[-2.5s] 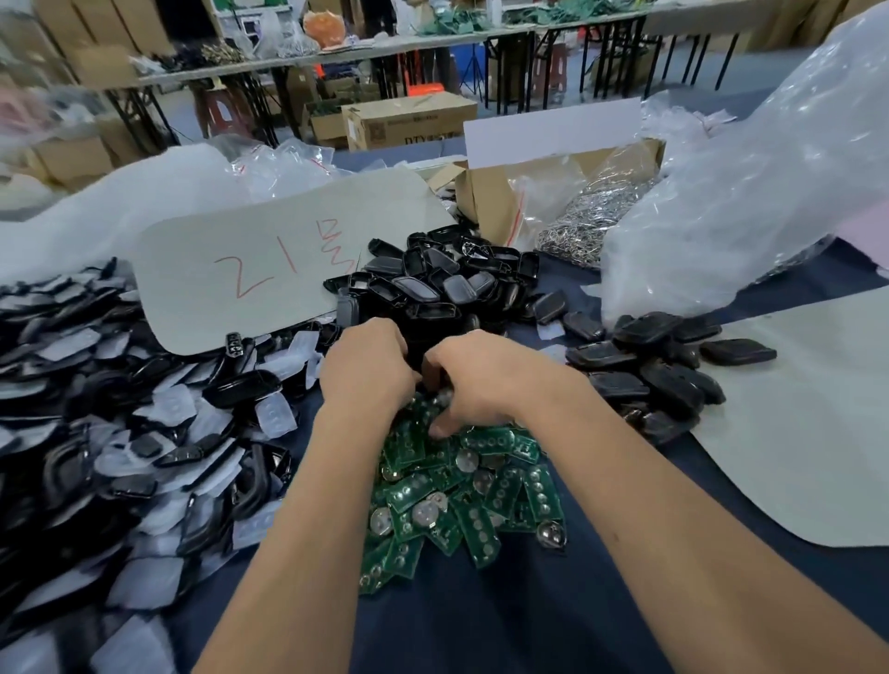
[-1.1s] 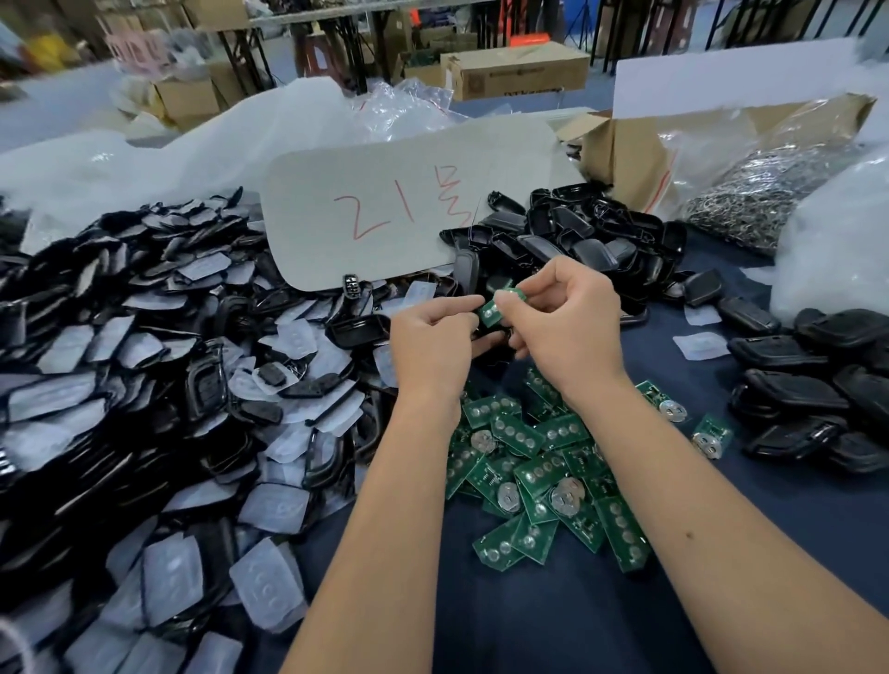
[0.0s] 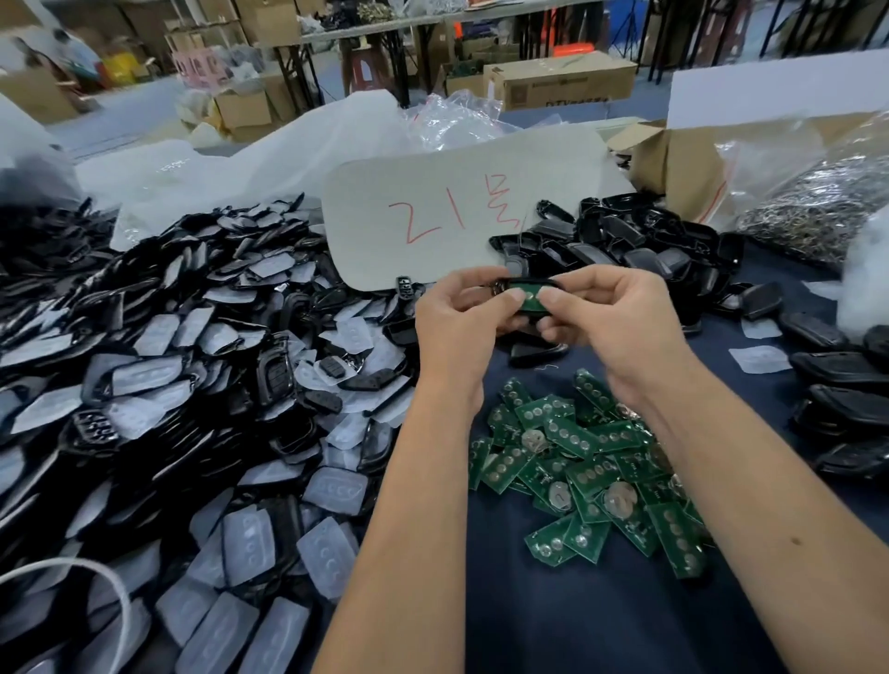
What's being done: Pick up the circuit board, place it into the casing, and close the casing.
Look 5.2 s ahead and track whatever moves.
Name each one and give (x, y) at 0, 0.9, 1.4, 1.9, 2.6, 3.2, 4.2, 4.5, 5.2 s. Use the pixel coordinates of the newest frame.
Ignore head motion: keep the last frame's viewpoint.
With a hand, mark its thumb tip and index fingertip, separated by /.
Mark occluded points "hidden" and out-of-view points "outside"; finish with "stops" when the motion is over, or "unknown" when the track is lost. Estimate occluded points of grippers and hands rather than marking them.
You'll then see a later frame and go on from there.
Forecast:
green circuit board: (528, 297) outside (114, 310) hidden hidden hidden (546, 317) (560, 310) hidden
black key fob casing half: (525, 290) outside (104, 315) (557, 339) (589, 365) (555, 332) (543, 314) (560, 314) (581, 324)
black key fob cover with button pad: hidden hidden (241, 307) (583, 303) (604, 312) (594, 295) (589, 316) (587, 320) (595, 308)
left hand: (514, 301)/(507, 283) (29, 357)/(20, 389) (119, 330)/(84, 296) (557, 304)/(561, 329) (606, 335)/(605, 352) (581, 328)/(572, 336) (541, 325)/(530, 297) (559, 324)/(547, 315) (586, 345)/(592, 317)
right hand: (540, 297)/(548, 293) (149, 368)/(124, 365) (243, 309)/(252, 335) (589, 301)/(582, 297) (621, 310)/(611, 273) (582, 309)/(593, 292) (601, 310)/(583, 301) (593, 310)/(578, 306) (582, 317)/(592, 316)

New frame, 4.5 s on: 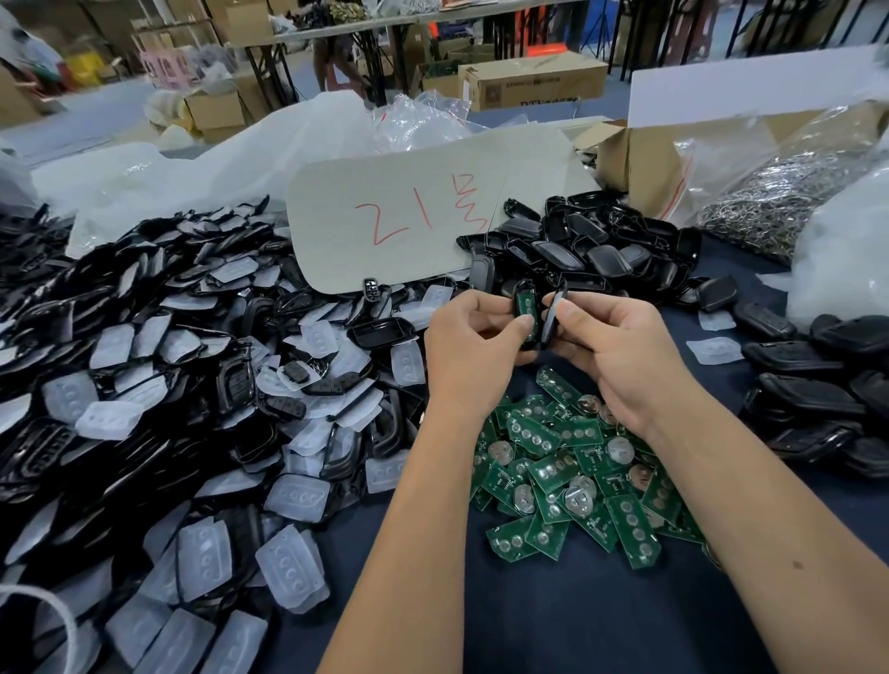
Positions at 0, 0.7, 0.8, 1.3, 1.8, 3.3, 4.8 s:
black key fob casing half: (525, 311) (545, 321) (546, 320) (544, 337) (545, 319) (545, 320) hidden
left hand: (525, 322)/(513, 313) (551, 342)/(555, 314) (545, 342)/(549, 314) (536, 358)/(539, 327) (543, 344)/(533, 302) (526, 321)/(531, 288) (733, 333)/(742, 322)
right hand: (558, 307)/(543, 303) (545, 314)/(557, 313) (547, 323)/(557, 295) (552, 344)/(555, 324) (540, 332)/(545, 300) (565, 294)/(554, 316) (815, 273)/(813, 278)

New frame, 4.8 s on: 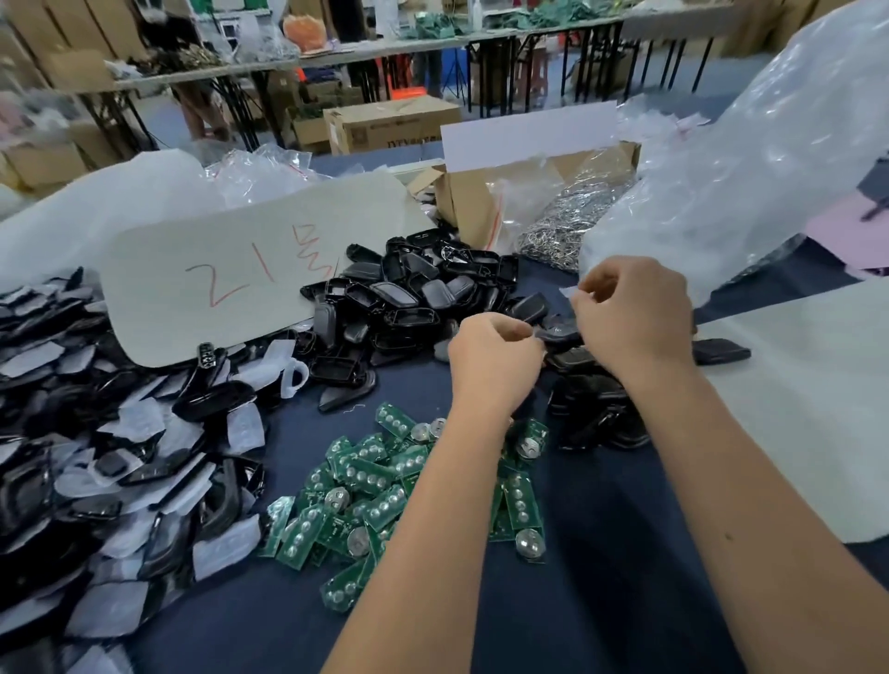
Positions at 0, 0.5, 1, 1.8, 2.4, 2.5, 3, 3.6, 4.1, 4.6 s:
green circuit board: hidden hidden hidden (384, 367) (374, 373) (372, 376) (366, 372) (137, 370) (255, 362) (393, 394)
black key fob casing half: hidden hidden (325, 373) (365, 377) (364, 381) (365, 382) (360, 372) (132, 371) (243, 362) (393, 398)
black key fob cover with button pad: hidden hidden hidden hidden hidden hidden hidden (226, 551) (332, 353) (399, 340)
left hand: (531, 345)/(535, 335) (370, 353)/(383, 345) (296, 372)/(309, 368) (349, 381)/(362, 357) (356, 379)/(368, 357) (360, 376)/(367, 360) (350, 380)/(349, 365) (119, 378)/(121, 346) (240, 354)/(201, 335) (372, 356)/(376, 340)
right hand: (575, 288)/(575, 293) (424, 324)/(407, 317) (347, 408)/(359, 390) (388, 344)/(404, 349) (377, 346)/(397, 356) (372, 348)/(394, 357) (357, 371)/(387, 349) (192, 614)/(208, 546) (349, 350)/(331, 347) (411, 344)/(409, 337)

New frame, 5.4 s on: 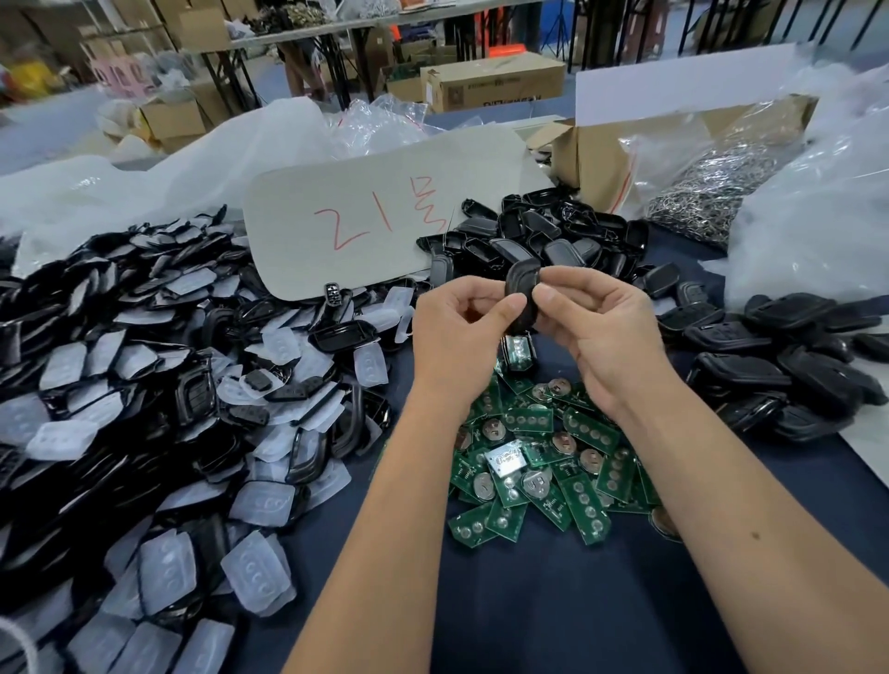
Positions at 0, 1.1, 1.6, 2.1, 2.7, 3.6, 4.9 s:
green circuit board: (518, 352) (491, 325) (486, 319) hidden hidden hidden hidden
black key fob casing half: (518, 356) (488, 322) (483, 318) (515, 319) (515, 318) (524, 321) (501, 314)
black key fob cover with button pad: (522, 292) (526, 310) (527, 311) (523, 299) (524, 308) (528, 312) (501, 304)
left hand: (515, 300)/(515, 297) (484, 302)/(476, 303) (477, 315)/(468, 295) (511, 300)/(513, 309) (512, 333)/(520, 306) (512, 337)/(506, 320) (521, 328)/(502, 306)
right hand: (538, 291)/(541, 275) (545, 298)/(519, 291) (543, 301)/(520, 296) (531, 306)/(524, 300) (540, 298)/(531, 282) (531, 324)/(525, 300) (524, 291)/(536, 331)

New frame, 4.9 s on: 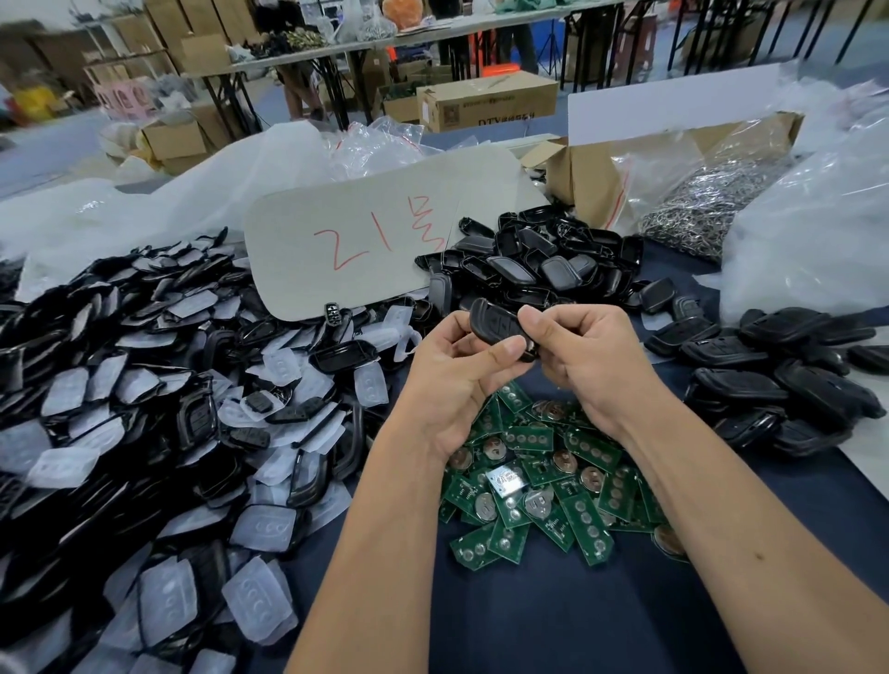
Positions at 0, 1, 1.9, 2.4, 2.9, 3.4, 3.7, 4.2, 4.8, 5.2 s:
green circuit board: hidden hidden hidden (521, 324) (495, 336) (501, 342) (493, 349) (499, 354) (425, 306) (218, 329)
black key fob casing half: hidden hidden (471, 328) (480, 336) (481, 347) (487, 351) (485, 355) (489, 344) (425, 303) (213, 327)
left hand: (521, 348)/(502, 325) (590, 330)/(598, 322) (471, 348)/(470, 315) (468, 338)/(471, 315) (466, 332)/(491, 333) (473, 330)/(499, 337) (471, 334)/(499, 342) (484, 349)/(494, 338) (426, 316)/(425, 313) (210, 320)/(210, 333)
right hand: (523, 310)/(535, 350) (650, 300)/(651, 306) (488, 327)/(495, 358) (526, 321)/(528, 310) (502, 326)/(510, 328) (514, 323)/(519, 326) (504, 332)/(516, 341) (498, 340)/(525, 343) (441, 307)/(449, 315) (337, 461)/(321, 461)

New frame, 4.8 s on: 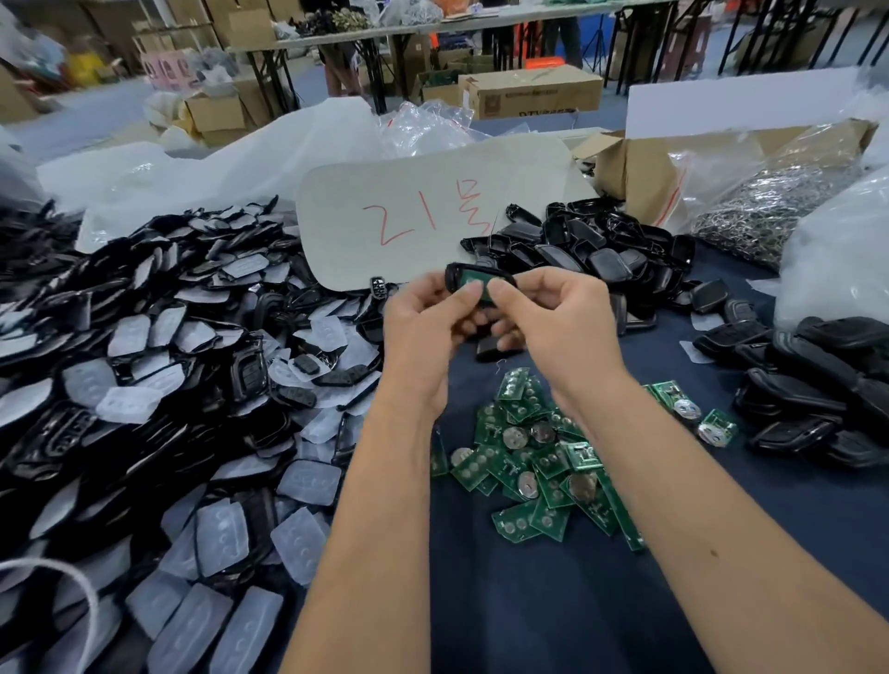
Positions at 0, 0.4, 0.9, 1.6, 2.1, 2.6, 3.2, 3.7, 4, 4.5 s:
green circuit board: (478, 283) (276, 289) (264, 292) (512, 316) hidden hidden hidden (533, 308) stops
black key fob casing half: (478, 281) (272, 286) (258, 290) (508, 316) (547, 357) (543, 355) (545, 332) (533, 308) stops
black key fob cover with button pad: hidden hidden hidden (550, 337) (578, 311) (575, 309) (585, 298) (584, 309) stops
left hand: (477, 294)/(478, 291) (269, 280)/(269, 291) (254, 281)/(255, 291) (514, 290)/(531, 300) (565, 326)/(556, 341) (560, 321)/(560, 329) (566, 327)/(563, 333) (535, 320)/(518, 292) (535, 317)/(507, 292) (536, 316)/(513, 297)
right hand: (494, 286)/(500, 295) (381, 426)/(367, 425) (317, 503)/(307, 461) (554, 325)/(557, 354) (584, 299)/(574, 326) (595, 312)/(583, 287) (573, 307)/(579, 299) (602, 303)/(579, 292) (600, 304)/(575, 295) (596, 307)/(573, 293)

